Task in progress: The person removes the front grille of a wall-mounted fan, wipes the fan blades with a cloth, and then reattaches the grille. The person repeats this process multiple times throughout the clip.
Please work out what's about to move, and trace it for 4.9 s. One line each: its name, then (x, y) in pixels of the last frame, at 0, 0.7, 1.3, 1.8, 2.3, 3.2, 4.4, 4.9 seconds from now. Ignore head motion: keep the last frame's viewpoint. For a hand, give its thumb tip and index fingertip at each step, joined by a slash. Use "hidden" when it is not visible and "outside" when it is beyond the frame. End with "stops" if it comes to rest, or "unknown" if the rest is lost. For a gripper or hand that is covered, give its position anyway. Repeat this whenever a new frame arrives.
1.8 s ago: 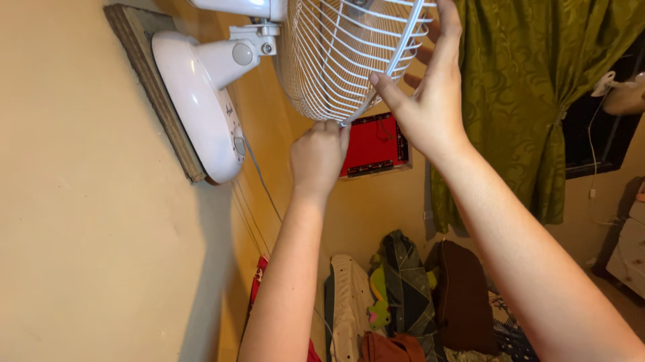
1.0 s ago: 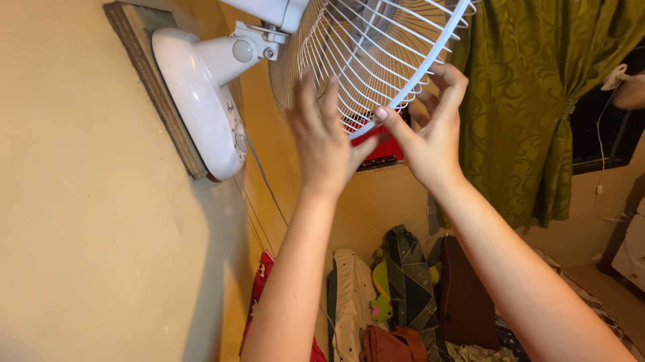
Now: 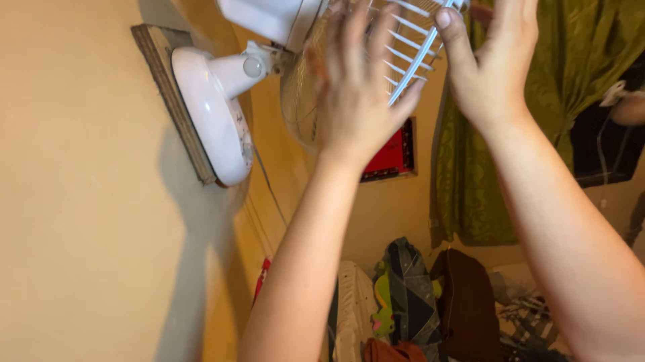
white wire front fan grille: (413, 55) (444, 17) (441, 22) (444, 15) (432, 37) (375, 95) (372, 106) (369, 108)
white wall fan with rear cage: (300, 45) (307, 33) (304, 36) (305, 35) (297, 40) (280, 76) (292, 103) (291, 108)
left hand: (419, 83)/(385, 10) (445, 32)/outside (443, 33)/outside (442, 37)/outside (438, 51)/outside (332, 134)/(306, 119) (305, 142)/(307, 142) (305, 144)/(302, 146)
right hand: (450, 12)/outside (462, 32)/outside unknown

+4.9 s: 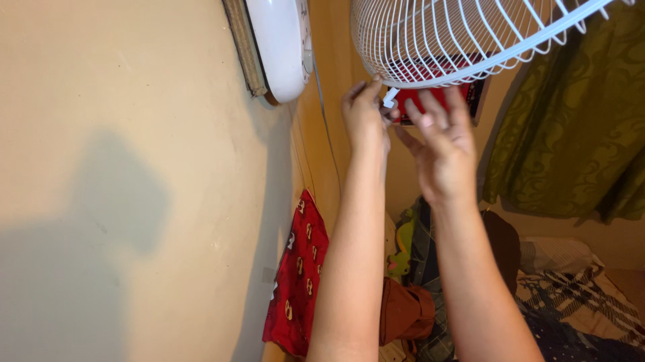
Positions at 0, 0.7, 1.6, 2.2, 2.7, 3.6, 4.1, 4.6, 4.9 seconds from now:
white wire front fan grille: (489, 35) (510, 16) (504, 25) (520, 24) outside outside outside (597, 12) (539, 119)
white wall fan with rear cage: (373, 20) outside outside outside outside outside outside outside outside
left hand: (376, 77)/(369, 80) (366, 78)/(379, 67) (367, 79)/(377, 72) (356, 70)/(344, 71) outside outside unknown
right hand: (429, 113)/(457, 79) (490, 75)/(483, 63) (490, 73)/(485, 53) (491, 86)/(506, 65) outside outside outside outside (618, 125)/(607, 115)

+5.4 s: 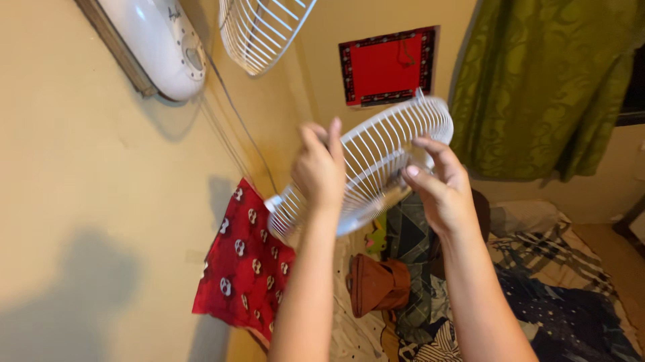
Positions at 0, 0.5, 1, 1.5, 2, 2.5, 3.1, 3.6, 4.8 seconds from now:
white wire front fan grille: (365, 171) (332, 169) (351, 155) (399, 113) (364, 135) (366, 133) (357, 131) (360, 139) (364, 134)
white wall fan with rear cage: (252, 20) outside outside outside outside outside outside outside outside
left hand: (337, 122)/(320, 134) (291, 63)/(283, 62) (339, 19)/outside outside (310, 13)/(278, 12) (322, 17)/(288, 0) (326, 24)/(288, 0) (323, 28)/(283, 5) (317, 41)/(282, 9)
right hand: (413, 166)/(417, 140) (276, 4)/outside outside outside outside outside outside outside outside

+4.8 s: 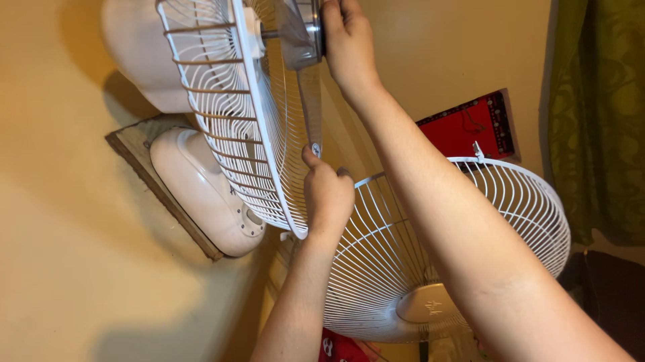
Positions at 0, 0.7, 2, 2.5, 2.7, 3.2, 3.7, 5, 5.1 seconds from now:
white wire front fan grille: (413, 256) (421, 270) (408, 257) (424, 299) (439, 326) (424, 320) (475, 269) (465, 170) (453, 160)
white wall fan with rear cage: (222, 85) (222, 92) (224, 104) (254, 170) stops
left hand: (340, 170)/(302, 149) (341, 178)/(302, 153) (341, 175)/(290, 151) (382, 207)/(376, 217) (392, 262)/(394, 276) outside (444, 352)/(418, 336) (393, 273)/(369, 253) (385, 264)/(359, 244)

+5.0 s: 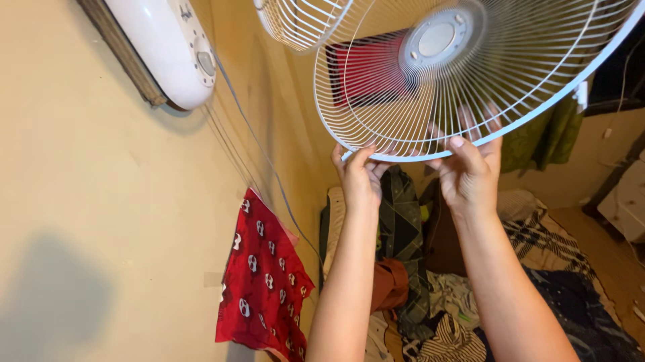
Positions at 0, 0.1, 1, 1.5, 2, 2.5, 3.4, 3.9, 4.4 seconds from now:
white wire front fan grille: (453, 55) (450, 41) outside outside outside outside outside outside outside
white wall fan with rear cage: (292, 15) (292, 15) (292, 15) (292, 15) outside outside outside outside outside
left hand: (369, 147)/(342, 136) (366, 137)/(337, 126) (347, 5)/outside (341, 36)/(347, 24) (324, 51)/(330, 33) (308, 47)/(324, 36) (309, 51)/(315, 39) (320, 48)/(324, 34) (318, 47)/(322, 32)
right hand: (456, 141)/(493, 104) (459, 129)/(496, 94) outside outside outside outside outside (339, 59)/outside (337, 62)/outside

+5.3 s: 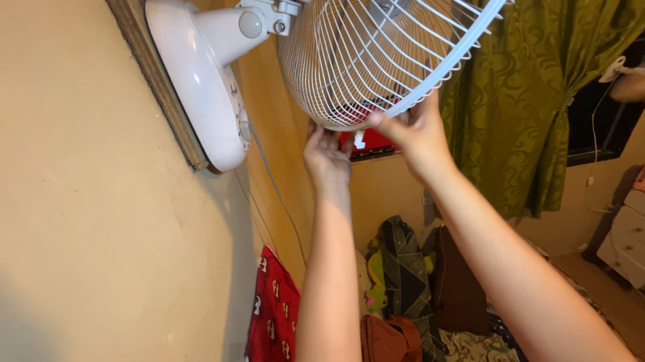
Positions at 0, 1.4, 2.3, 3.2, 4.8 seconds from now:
white wire front fan grille: (418, 50) (405, 66) (421, 61) (450, 41) (377, 66)
left hand: (315, 128)/(314, 114) (306, 124)/(316, 109) (312, 132)/(323, 126) (398, 76)/(379, 64) unknown
right hand: (376, 114)/(402, 77) (343, 149)/(347, 148) (336, 158)/(343, 147) (485, 56)/(503, 46) outside

